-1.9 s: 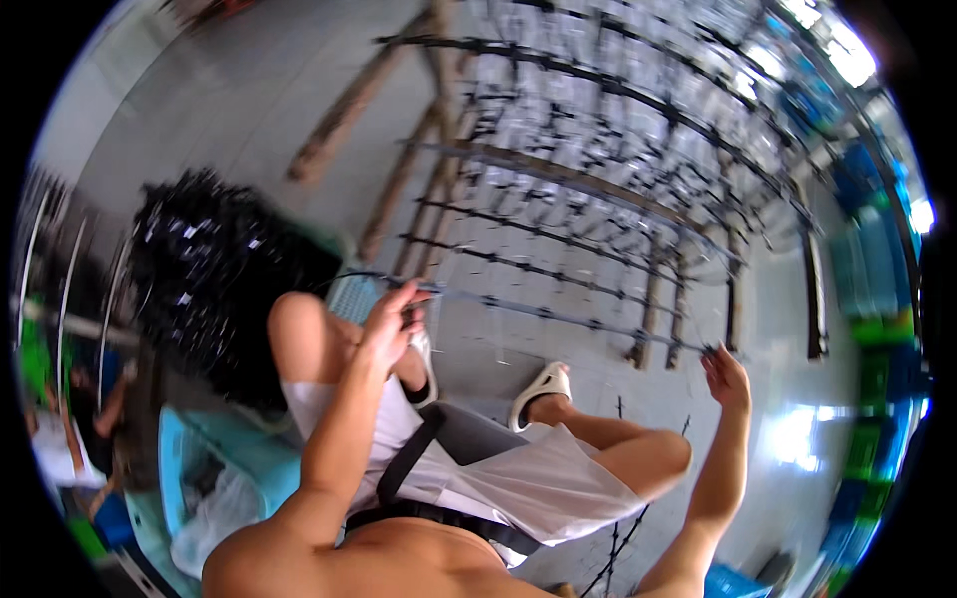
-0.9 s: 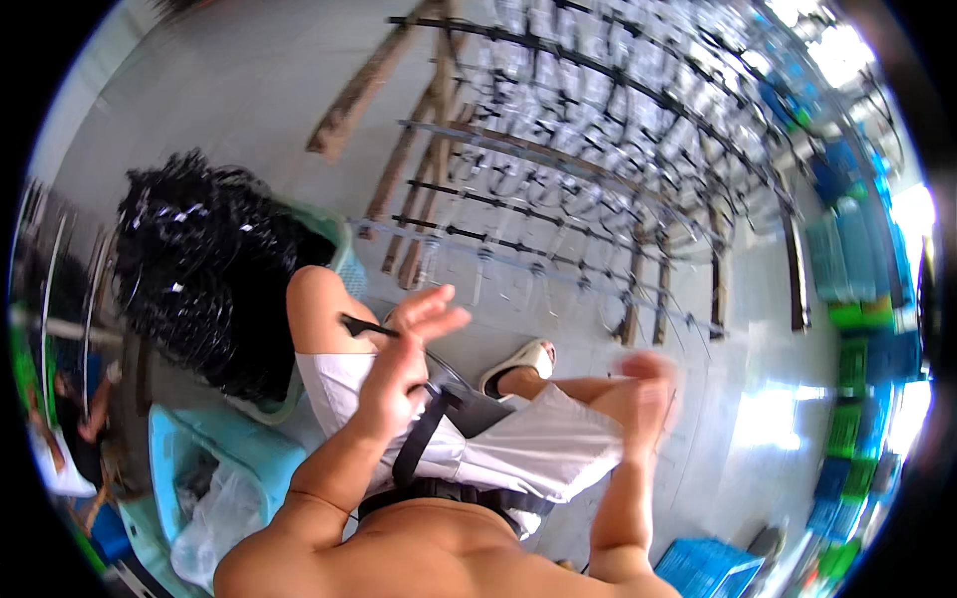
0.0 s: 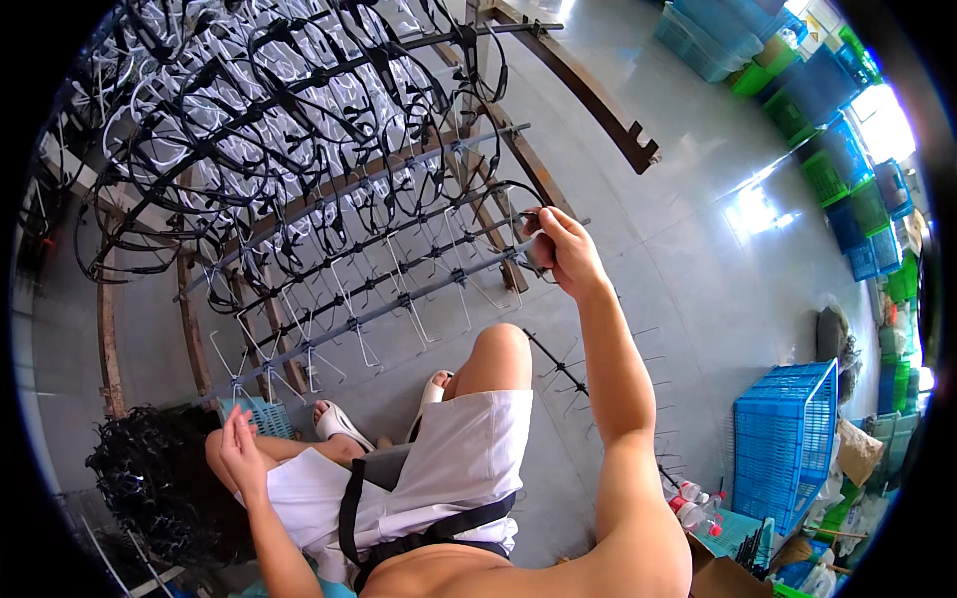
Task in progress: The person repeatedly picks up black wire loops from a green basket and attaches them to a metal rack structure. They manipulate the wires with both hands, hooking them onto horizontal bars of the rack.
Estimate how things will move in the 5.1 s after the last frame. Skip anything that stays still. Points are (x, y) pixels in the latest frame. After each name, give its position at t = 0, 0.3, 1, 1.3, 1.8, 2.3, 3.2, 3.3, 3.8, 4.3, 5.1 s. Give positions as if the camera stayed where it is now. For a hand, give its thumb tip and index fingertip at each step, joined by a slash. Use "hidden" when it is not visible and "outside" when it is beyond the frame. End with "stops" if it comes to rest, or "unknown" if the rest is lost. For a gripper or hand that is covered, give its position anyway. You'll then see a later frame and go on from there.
black loop frame: (520, 217) (519, 220) (533, 244) stops
bunch of black loop frames: hidden hidden hidden hidden hidden (217, 445) (209, 487) (217, 493) (253, 497) (352, 436) (345, 381)
black loop frame: hidden hidden hidden hidden hidden hidden hidden hidden (408, 400) (490, 264) (486, 263)
left hand: (238, 419)/(236, 406) (224, 420)/(226, 405) (219, 416)/(223, 403) (228, 412)/(230, 400) (205, 461)/(192, 459) (209, 447)/(180, 430) (178, 505)/(192, 464) (193, 503)/(205, 462) (256, 509)/(221, 474) (401, 428)/(394, 411) (380, 368)/(374, 357)
right hand: (546, 212)/(530, 219) (554, 211)/(536, 220) (548, 287)/(547, 262) (542, 270)/(543, 253) (404, 409)/(410, 376) (212, 431)/(233, 435) (212, 476)/(220, 475) (227, 493)/(236, 487) (461, 398)/(443, 401) (491, 248)/(487, 257) (512, 287)/(497, 280)

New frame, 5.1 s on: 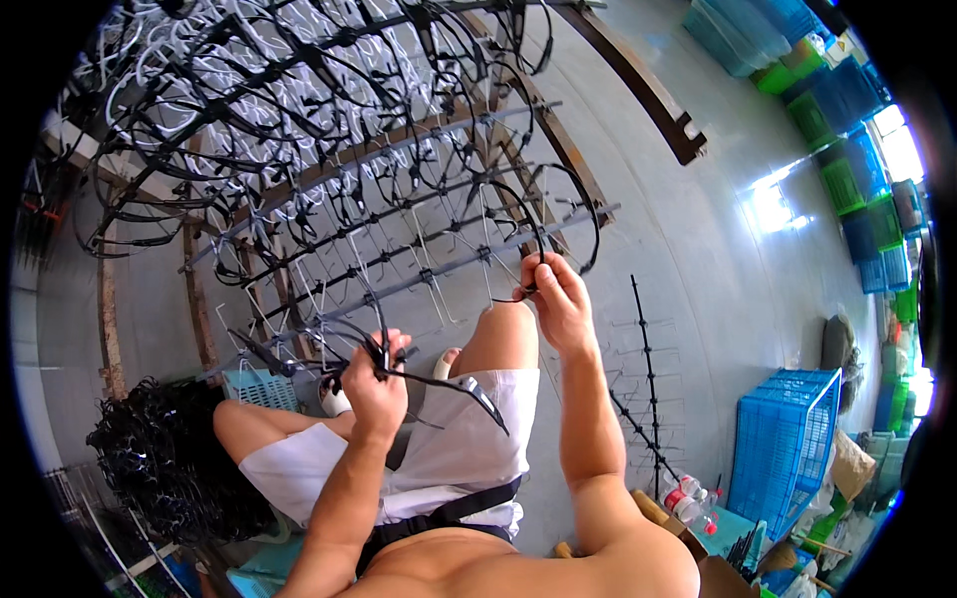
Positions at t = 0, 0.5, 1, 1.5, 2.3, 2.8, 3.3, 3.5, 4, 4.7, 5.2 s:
bunch of black loop frames: (359, 359) (358, 356) (363, 398) (382, 444) (376, 449) (373, 349) (375, 347) (376, 341) (389, 352) (339, 391) (341, 468)
black loop frame: hidden hidden hidden (444, 400) (468, 272) (447, 252) (439, 261) stops
black loop frame: hidden hidden hidden hidden hidden hidden hidden hidden hidden (437, 426) (410, 277)
left hand: (396, 347)/(391, 335) (394, 343)/(391, 337) (436, 425)/(409, 396) (461, 450)/(435, 429) (391, 533)/(405, 469) (398, 360)/(398, 340) (400, 353)/(403, 342) (394, 343)/(399, 339) (368, 323)/(381, 327) (305, 398)/(322, 396) (316, 504)/(329, 446)
right hand: (542, 270)/(526, 261) (527, 289)/(538, 258) (479, 437)/(470, 405) (439, 404)/(425, 409) (474, 263)/(460, 277) (462, 240)/(442, 261) (454, 244)/(435, 266) (473, 276)/(453, 283) (449, 319)/(469, 278) (514, 443)/(523, 425) (437, 288)/(449, 273)

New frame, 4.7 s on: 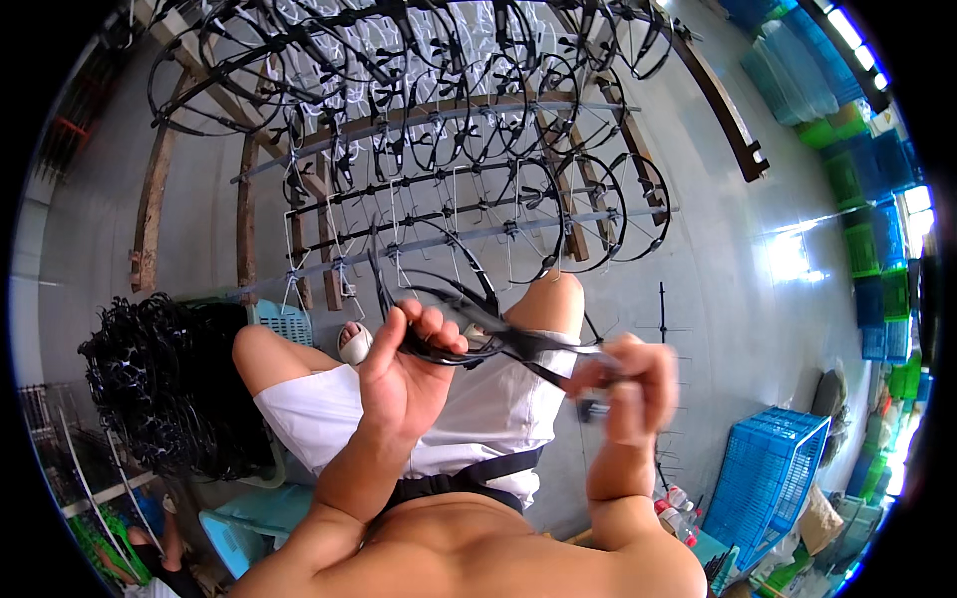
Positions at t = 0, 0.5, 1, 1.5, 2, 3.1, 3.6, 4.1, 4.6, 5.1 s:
bunch of black loop frames: (431, 311) (409, 396) (377, 308) (363, 301) (361, 286) hidden hidden hidden hidden hidden
black loop frame: (546, 351) (511, 221) (486, 216) (478, 231) (467, 227) (477, 232) stops
black loop frame: hidden hidden hidden hidden hidden (434, 316) (435, 235) (424, 229) (415, 227) (414, 239)
black loop frame: hidden hidden hidden hidden hidden (346, 417) (325, 308) (322, 306) (324, 306) (316, 297)
left hand: (390, 313)/(410, 314) (368, 436)/(400, 371) (420, 311)/(413, 294) (409, 301)/(404, 292) (409, 288)/(402, 281) (324, 375)/(368, 364) (365, 311)/(371, 299) (364, 309)/(368, 299) (365, 309)/(369, 299) (360, 291)/(362, 283)
right hand: (607, 379)/(618, 363) (536, 235)/(549, 225) (497, 223)/(504, 209) (508, 244)/(510, 227) (478, 289)/(499, 259) (476, 308)/(471, 314) (434, 221)/(443, 215) (430, 210)/(428, 206) (425, 213)/(420, 207) (417, 306)/(428, 272)

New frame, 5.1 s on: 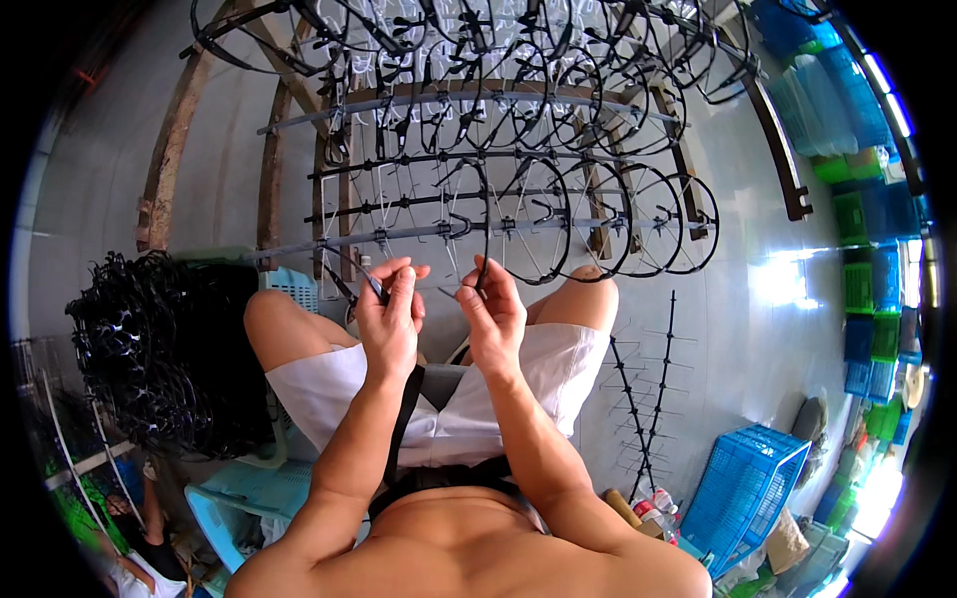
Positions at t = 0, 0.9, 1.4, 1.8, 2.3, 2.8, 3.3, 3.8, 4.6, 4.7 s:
black loop frame: (353, 272) (434, 229) (416, 218) (412, 221) (409, 236) (411, 237) (408, 228) (414, 226) (426, 230) (426, 230)
left hand: (405, 270)/(406, 262) (373, 296)/(378, 288) (409, 284)/(419, 301) (405, 281)/(414, 299) (379, 270)/(393, 285) (405, 275)/(409, 293) (400, 261)/(407, 283) (402, 261)/(414, 276) (272, 321)/(272, 328) (271, 316)/(275, 329)
right hand: (462, 293)/(477, 258) (438, 246)/(426, 239) (416, 203)/(406, 209) (412, 213)/(393, 223) (430, 289)/(425, 272) (431, 291)/(431, 270) (418, 304)/(421, 276) (418, 298)/(422, 279) (352, 381)/(343, 358) (329, 389)/(320, 365)

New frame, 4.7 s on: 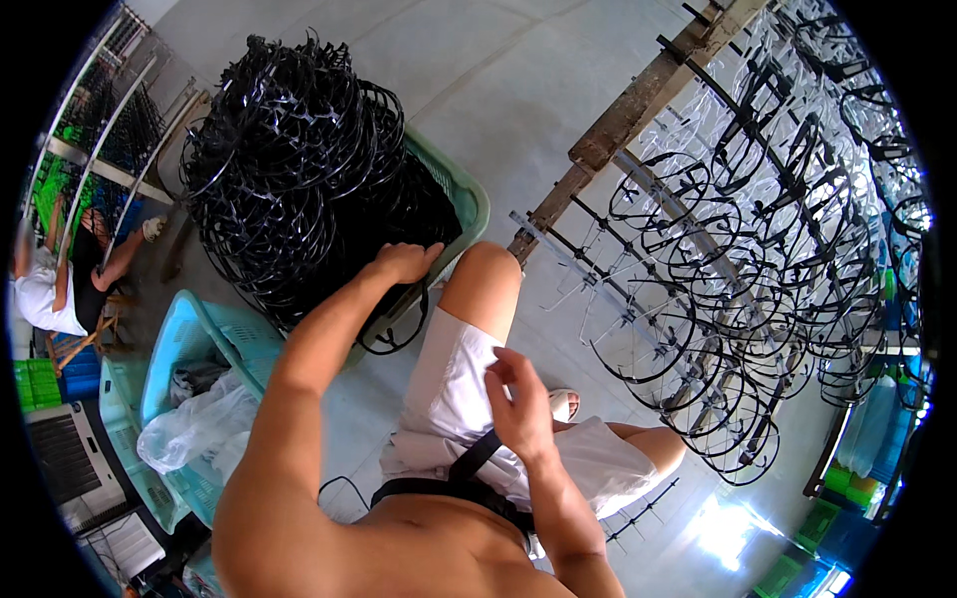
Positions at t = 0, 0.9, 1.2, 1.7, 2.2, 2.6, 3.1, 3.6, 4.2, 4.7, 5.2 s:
black loop frame: (395, 309) (454, 385) (632, 350) (611, 282) (608, 286) (609, 290) (606, 289) stops
black loop frame: hidden (422, 257) (469, 269) (520, 313) (532, 268) (528, 263) (527, 259) (534, 258) (567, 422) (739, 528) (750, 426)
left hand: (437, 252)/(420, 260) (417, 249)/(426, 262) (497, 328)/(494, 259) (562, 338)/(568, 323) (559, 338)/(561, 331) (559, 336)/(560, 327) (564, 323)/(564, 313) (565, 319)/(569, 314) (521, 473)/(522, 461) (659, 446)/(677, 405) (662, 410)/(667, 402)
right hand: (486, 379)/(493, 354) (480, 438)/(478, 415) (635, 379)/(642, 362) (634, 283)/(626, 270) (629, 284)/(625, 270) (628, 295)/(621, 280) (566, 339)/(594, 316) (574, 334)/(593, 310) (563, 449)/(602, 418) (716, 551)/(721, 536) (760, 423)/(757, 421)

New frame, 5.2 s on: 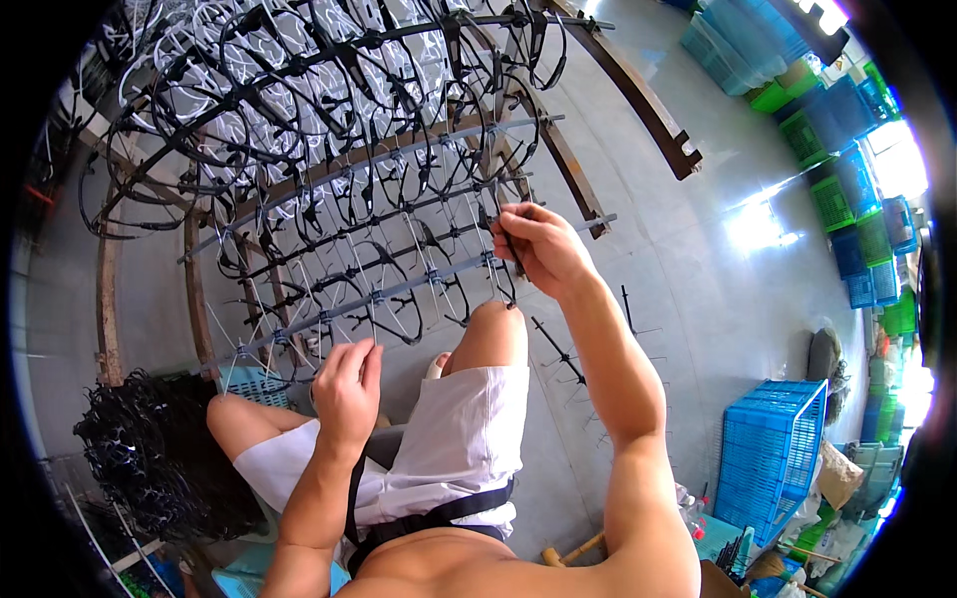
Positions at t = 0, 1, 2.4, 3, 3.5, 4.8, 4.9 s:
black loop frame: (505, 227) (521, 228) (527, 247) (544, 252) (544, 250) hidden hidden
left hand: (376, 352)/(369, 343) (379, 358)/(376, 347) (374, 351)/(371, 339) (361, 339)/(360, 329) (373, 351)/(371, 340) (208, 421)/(197, 410) (213, 442)/(199, 430)
right hand: (509, 211)/(507, 212) (521, 208)/(516, 206) (519, 276)/(530, 252) (536, 273)/(562, 271) (552, 273)/(566, 259) (223, 439)/(219, 420) (219, 435)/(197, 407)

